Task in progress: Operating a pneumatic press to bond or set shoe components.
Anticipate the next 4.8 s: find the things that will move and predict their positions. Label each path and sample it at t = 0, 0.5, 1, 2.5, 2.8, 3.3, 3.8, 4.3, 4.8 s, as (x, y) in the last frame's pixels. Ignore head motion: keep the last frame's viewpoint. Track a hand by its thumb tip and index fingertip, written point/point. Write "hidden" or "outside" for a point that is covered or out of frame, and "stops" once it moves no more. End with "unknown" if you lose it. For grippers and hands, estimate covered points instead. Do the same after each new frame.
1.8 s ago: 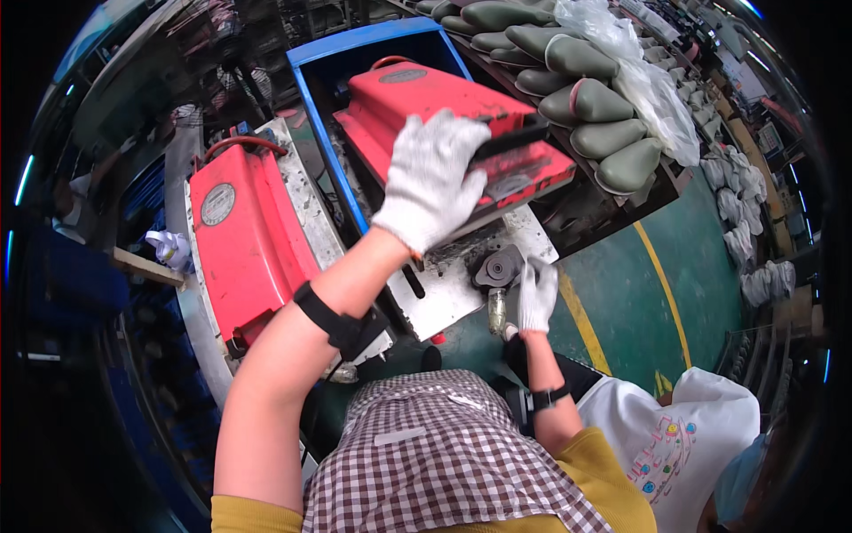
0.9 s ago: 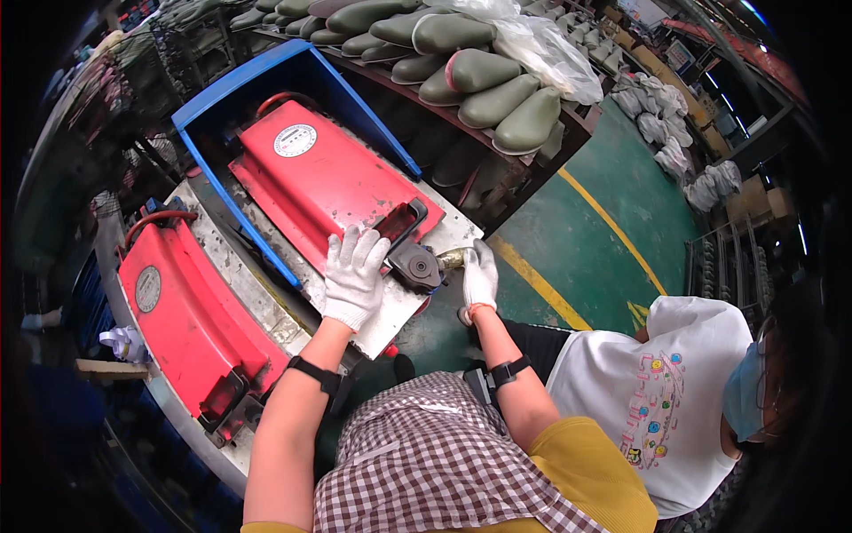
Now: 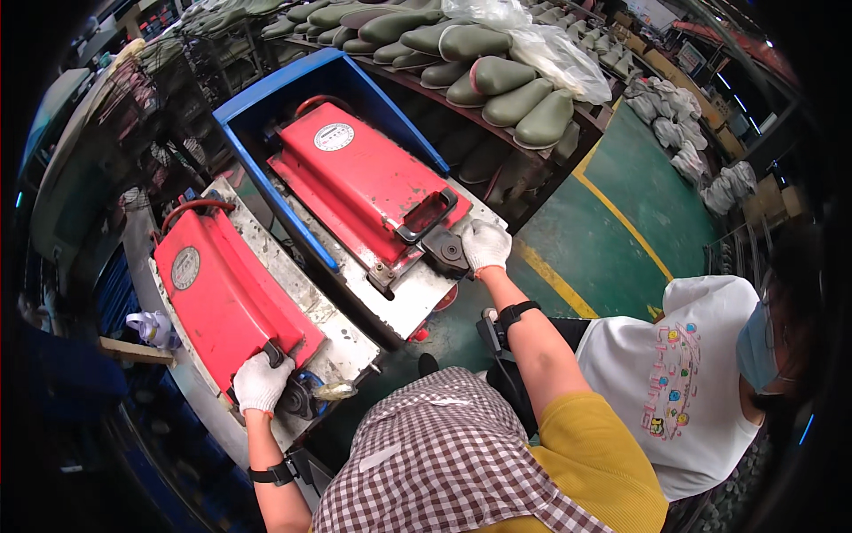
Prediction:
silver cam latch with taped handle: (309, 396) (309, 396) (309, 396) (309, 396) (309, 396) (309, 396) (309, 396) (306, 405) (303, 428)
left hand: (290, 362)/(278, 367) (288, 358)/(279, 367) (293, 362)/(279, 369) (292, 359)/(282, 359) (293, 361)/(282, 365) (289, 362)/(279, 364) (300, 359)/(284, 363) (300, 359)/(283, 365) (237, 364)/(217, 341)
right hand: (469, 226)/(474, 231) (470, 223)/(475, 228) (469, 225)/(474, 229) (453, 265)/(453, 267) (461, 222)/(463, 220) (481, 204)/(487, 198) (385, 360)/(379, 355) (310, 421)/(331, 431) (289, 421)/(312, 424)

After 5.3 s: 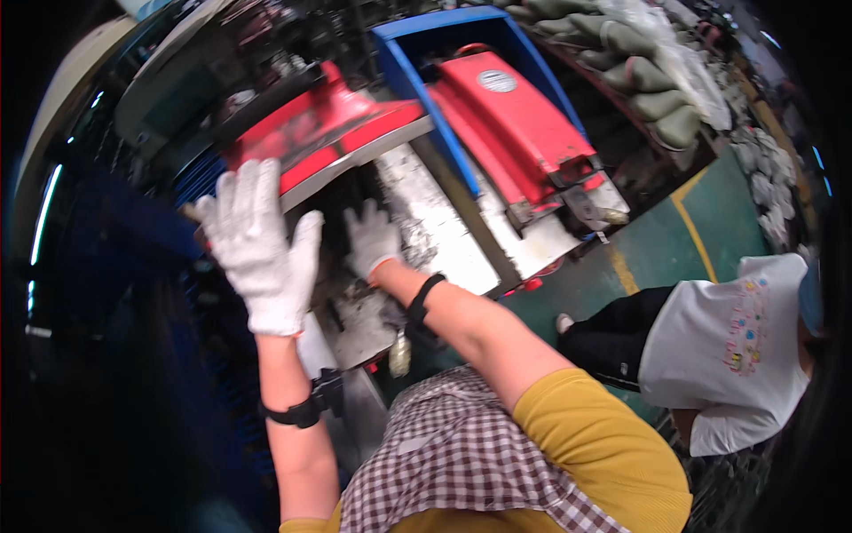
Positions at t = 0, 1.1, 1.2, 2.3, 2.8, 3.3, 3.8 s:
red press lid with gray oval label: (319, 131) (349, 153) (349, 153) (349, 153) (349, 153) (349, 153) (340, 179)
black shoe on a last: (354, 203) (274, 401) (250, 381) hidden hidden hidden hidden
black shoe on a last: hidden hidden hidden (301, 476) (316, 323) (329, 214) (354, 238)
left hand: (300, 222)/(271, 167) (256, 382)/(261, 383) (250, 376)/(256, 382) (287, 480)/(294, 473) (325, 382)/(333, 358) (211, 201)/(177, 165) (328, 133)/(311, 155)
right hand: (350, 258)/(355, 210) (386, 305)/(386, 289) (390, 302)/(391, 288) (387, 303)/(392, 296) (328, 360)/(325, 306) (338, 234)/(334, 203) (382, 237)/(384, 222)

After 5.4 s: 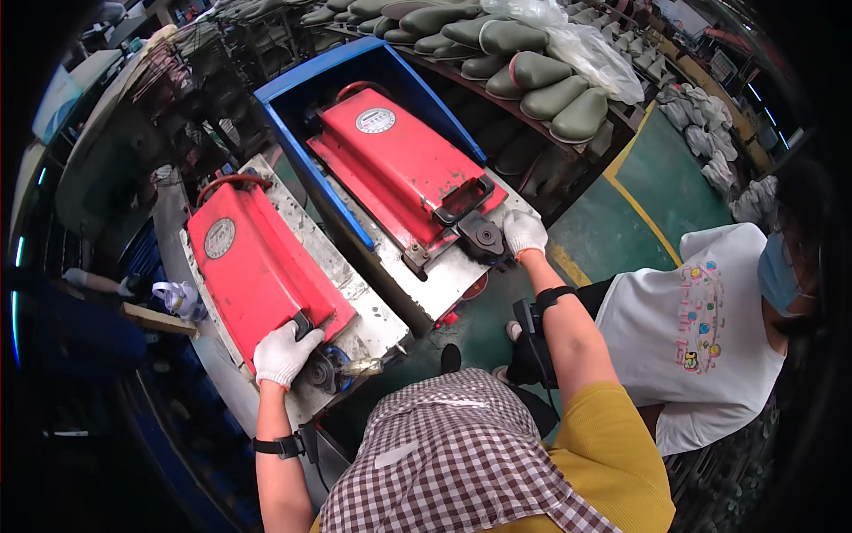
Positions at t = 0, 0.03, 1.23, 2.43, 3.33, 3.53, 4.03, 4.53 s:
red press lid with white oval label: (402, 165) (402, 165) (402, 165) (402, 165) (402, 165) (402, 165) (406, 149) (437, 62)
left hand: (320, 334)/(301, 337) (320, 333)/(300, 337) (321, 334)/(297, 342) (321, 333)/(300, 342) (301, 319)/(289, 308) (379, 284)/(370, 260) (456, 223)/(463, 194) (404, 83)/(399, 51)
right hand: (508, 211)/(511, 218) (508, 212)/(510, 219) (496, 201)/(500, 206) (497, 199)/(503, 203) (498, 204)/(503, 210) (507, 219)/(510, 224) (495, 262)/(491, 250) (412, 194)/(410, 160)

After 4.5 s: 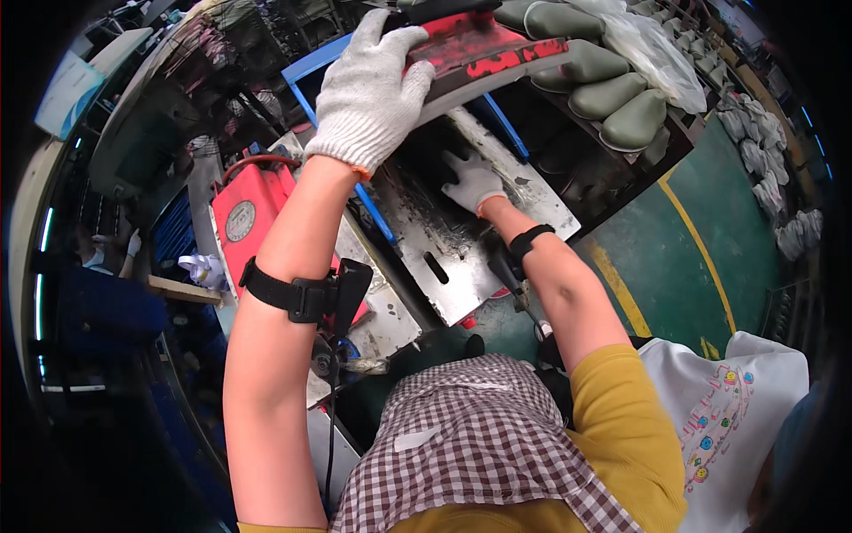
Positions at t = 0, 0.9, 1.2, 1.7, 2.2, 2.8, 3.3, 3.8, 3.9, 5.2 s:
red press lid with white oval label: (479, 47) (454, 43) (454, 43) (454, 43) (454, 43) (454, 43) (454, 43) (454, 43) (460, 34) (438, 151)
black shoe on a last: (433, 157) (258, 432) (272, 448) (243, 472) hidden hidden hidden hidden hidden hidden
black shoe on a last: hidden hidden hidden hidden (282, 511) (266, 438) (408, 227) (438, 165) (441, 162) hidden
left hand: (426, 74)/(422, 36) (250, 442)/(251, 430) (255, 439)/(256, 439) (245, 460)/(239, 468) (268, 509)/(270, 509) (274, 480)/(283, 443) (325, 319)/(308, 277) (326, 73)/(299, 45) (386, 12)/outside (481, 237)/(477, 210)
right hand: (446, 187)/(447, 150) (344, 367)/(327, 354) (351, 361)/(330, 354) (358, 356)/(337, 350) (354, 362)/(335, 353) (339, 374)/(326, 360) (429, 271)/(438, 221) (454, 193)/(444, 155) (454, 193)/(445, 153) (539, 289)/(523, 298)

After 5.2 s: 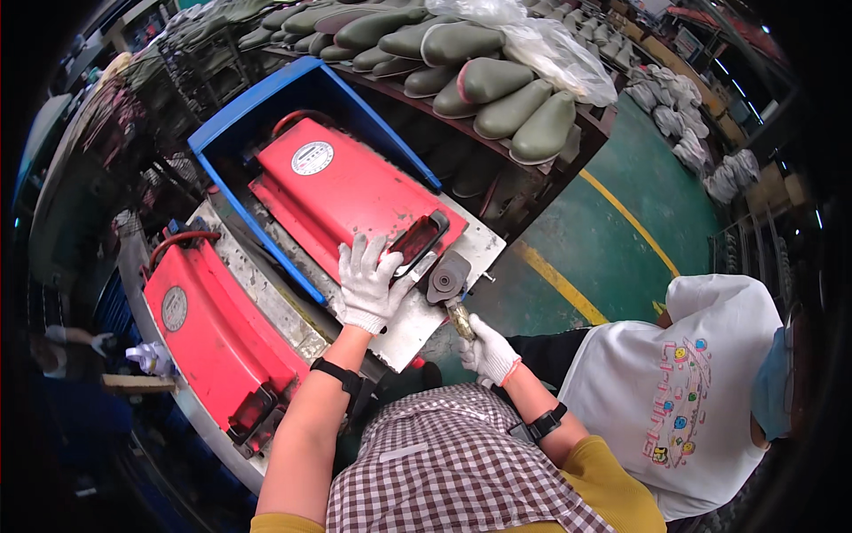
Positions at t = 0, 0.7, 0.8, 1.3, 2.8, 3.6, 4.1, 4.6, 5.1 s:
left hand: (407, 279)/(398, 255) (395, 301)/(389, 268) (340, 339)/(331, 315) (280, 397)/(267, 395) (286, 395)/(283, 396) (291, 391)/(286, 397) (293, 390)/(285, 400) stops
right hand: (476, 312)/(463, 325) (451, 252)/(457, 251) (457, 248)/(462, 249) (455, 243)/(460, 247) (454, 242)/(462, 246) (524, 244)/(515, 238) (321, 430)/(323, 409) stops

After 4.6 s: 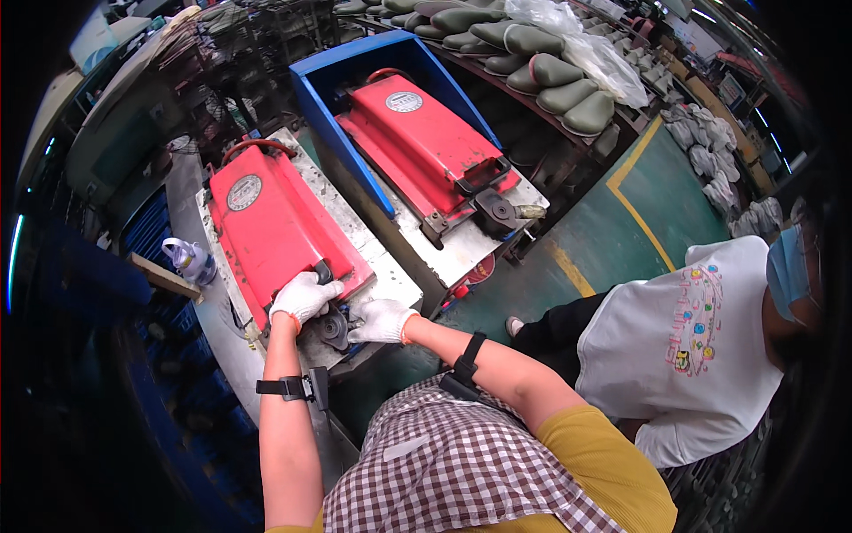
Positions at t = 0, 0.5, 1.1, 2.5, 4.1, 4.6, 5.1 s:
red press lid with gray oval label: (277, 231) (277, 231) (277, 231) (275, 238) (218, 209) (218, 209) hidden
silver cam latch with taped handle: (335, 328) (337, 325) (335, 327) (343, 331) (328, 359) stops
black shoe on a last: hidden hidden hidden hidden (289, 265) (271, 408) (221, 468)
left hand: (343, 286)/(330, 298) (342, 281)/(331, 294) (341, 284)/(331, 297) (349, 285)/(333, 298) (244, 363)/(230, 344) (241, 416)/(244, 402) (221, 457)/(213, 470)
right hand: (352, 338)/(356, 322) (353, 335)/(358, 320) (352, 336)/(356, 323) (346, 349)/(361, 362) (282, 255)/(283, 248) (296, 348)/(284, 318) (326, 321)/(323, 313)

